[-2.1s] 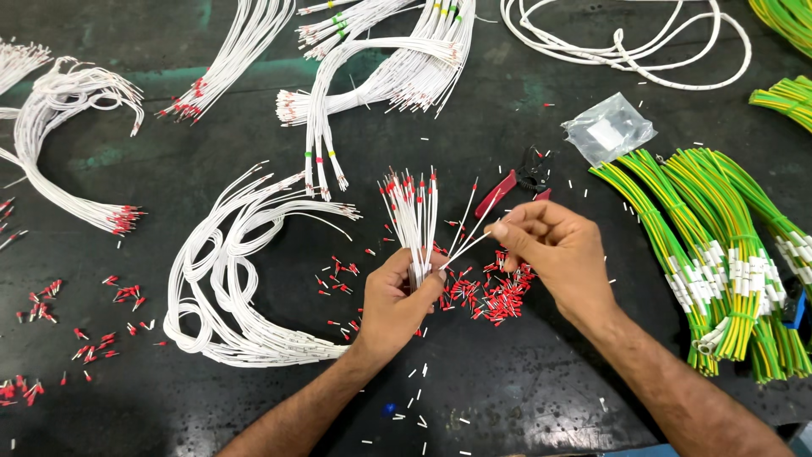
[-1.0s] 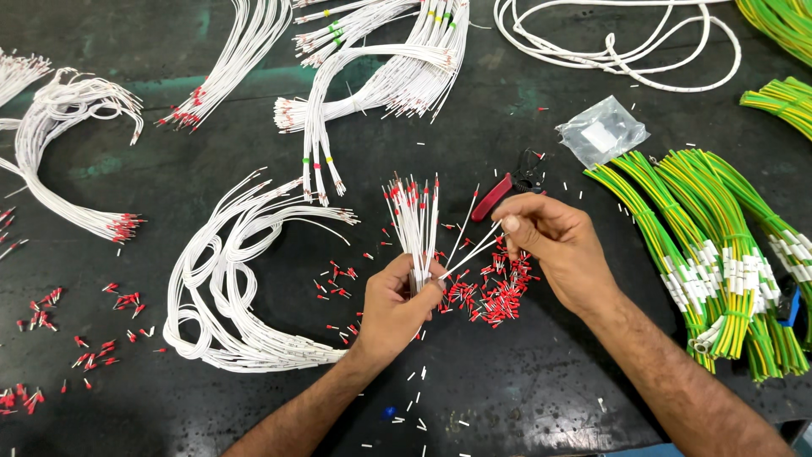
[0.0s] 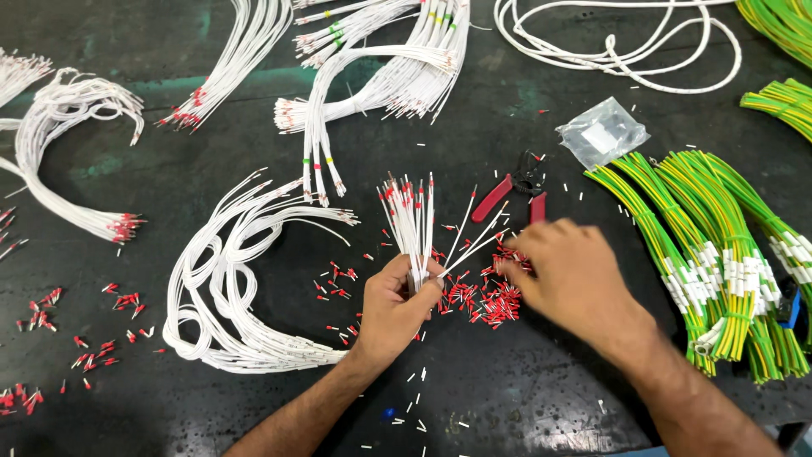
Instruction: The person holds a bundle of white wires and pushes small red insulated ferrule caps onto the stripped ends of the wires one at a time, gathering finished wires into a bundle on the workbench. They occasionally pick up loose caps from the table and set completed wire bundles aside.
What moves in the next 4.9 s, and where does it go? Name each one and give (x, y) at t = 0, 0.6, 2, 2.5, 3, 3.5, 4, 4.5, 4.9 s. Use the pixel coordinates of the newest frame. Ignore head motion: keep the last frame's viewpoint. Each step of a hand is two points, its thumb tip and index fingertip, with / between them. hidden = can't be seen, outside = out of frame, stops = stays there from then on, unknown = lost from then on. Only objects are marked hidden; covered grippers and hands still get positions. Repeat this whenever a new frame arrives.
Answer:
bundle of white wires with red tips: (414, 239) (428, 223) (432, 240) (429, 239) (429, 237) (429, 238) (428, 237) (433, 238) (438, 244)
small red ferrule cap: hidden hidden (536, 213) (536, 213) (537, 208) (536, 211) (522, 223) (480, 195) (484, 200)
left hand: (442, 280)/(444, 272) (459, 274)/(461, 266) (460, 286)/(458, 278) (458, 283)/(456, 277) (458, 280)/(456, 275) (458, 282)/(456, 276) (458, 281)/(455, 275) (455, 273)/(449, 263) (450, 275)/(448, 267)
right hand: (513, 261)/(522, 242) (509, 270)/(504, 259) (550, 211)/(544, 201) (547, 213)/(543, 201) (550, 208)/(544, 197) (548, 210)/(544, 198) (535, 222)/(529, 212) (488, 283)/(491, 258) (492, 320)/(485, 302)

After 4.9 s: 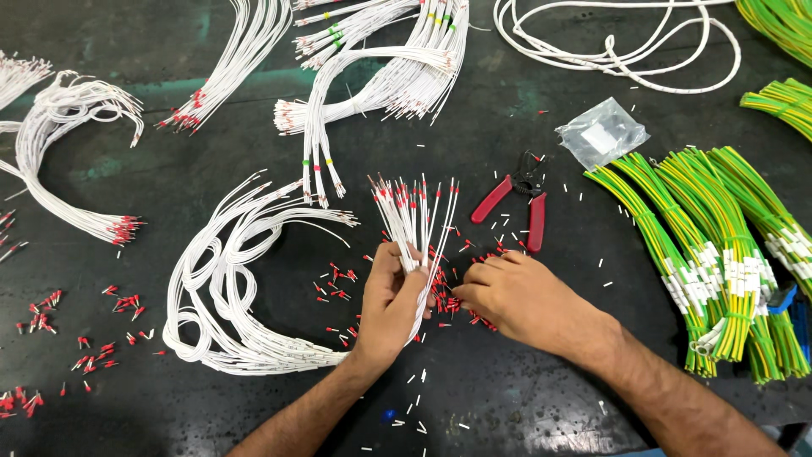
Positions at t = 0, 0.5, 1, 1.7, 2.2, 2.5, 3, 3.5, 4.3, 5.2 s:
bundle of white wires with red tips: (410, 237) (427, 244) (432, 250) (438, 254) (450, 260) (454, 260) (458, 263) (456, 263) (465, 269) (503, 261)
left hand: (422, 269)/(420, 262) (441, 290)/(458, 289) (436, 279)/(461, 273) (463, 291)/(462, 274) (477, 301)/(478, 287) (480, 304)/(481, 290) (483, 305)/(486, 291) (482, 303)/(481, 291) (492, 301)/(492, 297) (516, 291)/(530, 284)
right hand: (467, 315)/(460, 297) (484, 289)/(490, 276) (501, 266)/(502, 249) (524, 249)/(515, 231) (537, 240)/(525, 225) (547, 238)/(536, 219) (547, 240)/(534, 223) (547, 246)/(533, 235) (549, 276)/(542, 272) (564, 281)/(561, 268)

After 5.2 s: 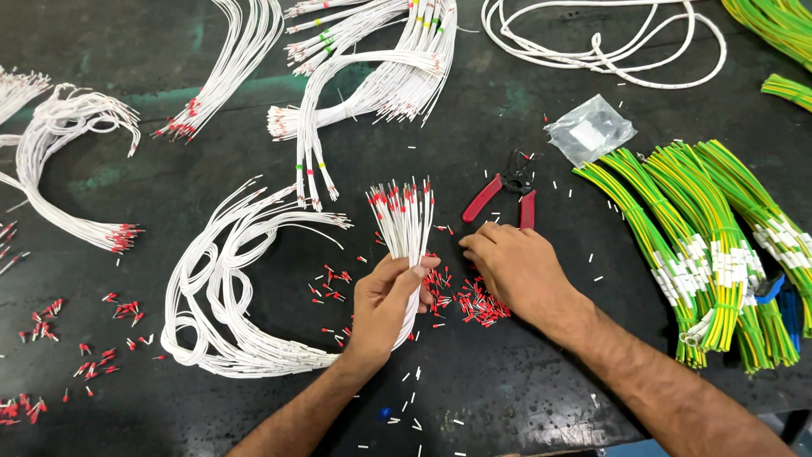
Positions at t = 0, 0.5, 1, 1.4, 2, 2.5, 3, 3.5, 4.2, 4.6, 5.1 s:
bundle of white wires with red tips: (406, 241) (411, 242) (395, 240) (394, 239) (395, 239) (391, 236) (391, 239) (390, 238) (381, 240) stops
small red ferrule cap: hidden hidden hidden (482, 208) (481, 209) (447, 190) (431, 187) (428, 187) hidden hidden hidden
left hand: (418, 269)/(434, 262) (411, 266)/(437, 268) (415, 268)/(426, 265) (417, 268)/(423, 265) (417, 267)/(424, 266) (410, 266)/(413, 254) (402, 266)/(416, 277) (412, 269)/(416, 269) (403, 269)/(407, 269) stops
right hand: (472, 260)/(469, 247) (478, 260)/(483, 251) (472, 219)/(470, 202) (495, 206)/(491, 194) (494, 207)/(489, 198) (472, 218)/(475, 198) (457, 252)/(452, 241) (453, 236)/(454, 221) (459, 222)/(453, 210) (457, 218)/(455, 209) (466, 207)/(460, 198)

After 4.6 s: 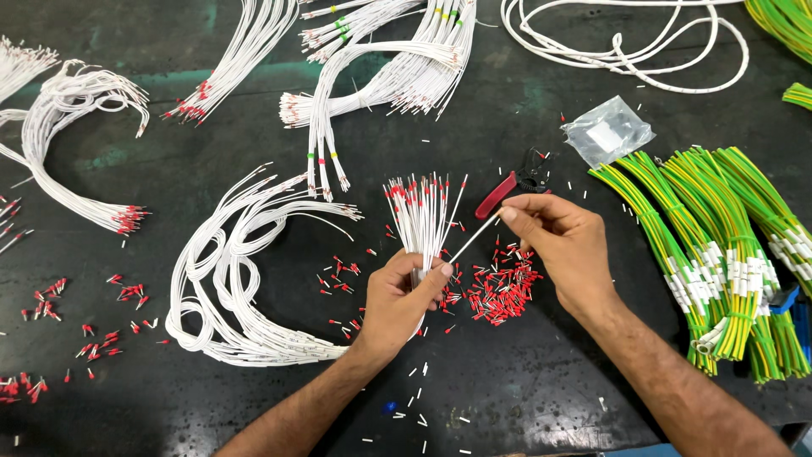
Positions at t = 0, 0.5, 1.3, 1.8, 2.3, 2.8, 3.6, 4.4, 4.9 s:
bundle of white wires with red tips: (422, 236) (420, 232) (419, 231) (419, 231) (419, 232) (417, 230) (396, 241) (392, 239) (395, 233)
small red ferrule cap: hidden (512, 209) (511, 210) (511, 212) (506, 215) (477, 197) hidden hidden hidden
left hand: (445, 269)/(448, 268) (446, 268)/(449, 267) (445, 266)/(447, 267) (445, 267)/(448, 268) (446, 265)/(449, 266) (438, 263)/(441, 250) (401, 268)/(424, 286) (411, 277)/(415, 268) (417, 271)/(417, 263)
right hand: (507, 216)/(504, 206) (522, 205)/(515, 195) (523, 208)/(515, 196) (520, 209)/(515, 195) (517, 213)/(510, 200) (488, 237)/(496, 203) (457, 321)/(429, 303) (448, 266)/(452, 251) (471, 243)/(473, 216)

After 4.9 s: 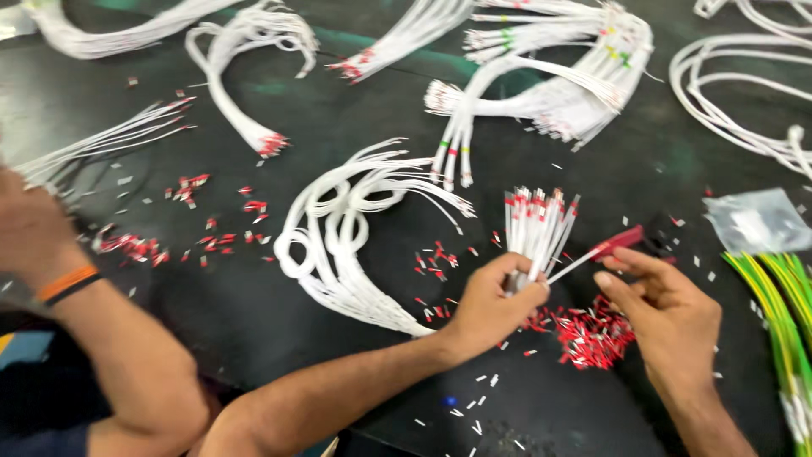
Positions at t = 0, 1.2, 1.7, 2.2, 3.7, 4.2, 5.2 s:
bundle of white wires with red tips: (533, 245) (544, 249) (541, 248) (540, 244) (543, 249) (545, 249) (553, 255)
small red ferrule cap: hidden (632, 258) (606, 269) hidden hidden hidden hidden
small red ferrule cap: hidden hidden hidden hidden hidden (638, 250) (654, 260)
left hand: (544, 289)/(543, 282) (555, 288)/(551, 287) (552, 287)/(548, 285) (551, 278)/(549, 285) (551, 293)/(546, 294) (563, 303)/(556, 298) (567, 310)/(561, 306)
right hand: (609, 283)/(618, 258) (646, 261)/(641, 251) (621, 270)/(618, 262) (558, 330)/(558, 305) (624, 274)/(629, 249) (653, 264)/(647, 249) (669, 260)/(658, 249)

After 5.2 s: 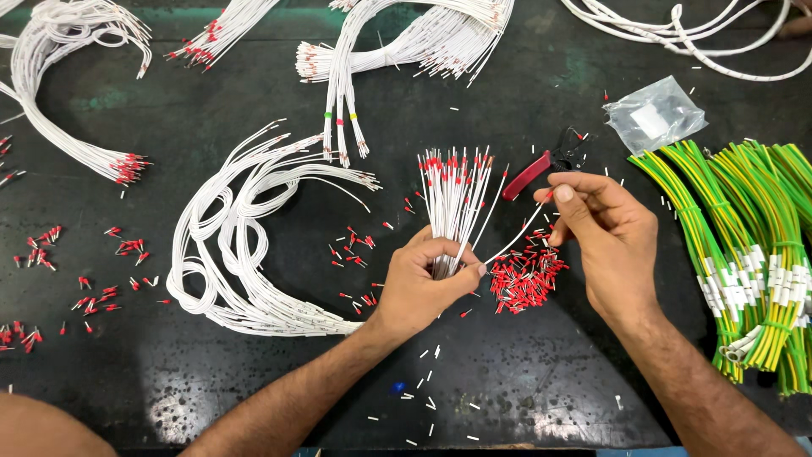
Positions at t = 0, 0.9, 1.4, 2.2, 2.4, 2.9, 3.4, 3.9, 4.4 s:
left hand: (478, 272)/(473, 269) (451, 246)/(459, 248) (454, 246)/(473, 258) (469, 258)/(467, 248) (473, 265)/(466, 256) (474, 263)/(470, 257) stops
right hand: (562, 193)/(552, 182) (501, 287)/(500, 263) (496, 253)/(497, 232) (498, 299)/(493, 272) (499, 300)/(489, 282) (513, 241)/(512, 225) (509, 205)/(512, 191) stops

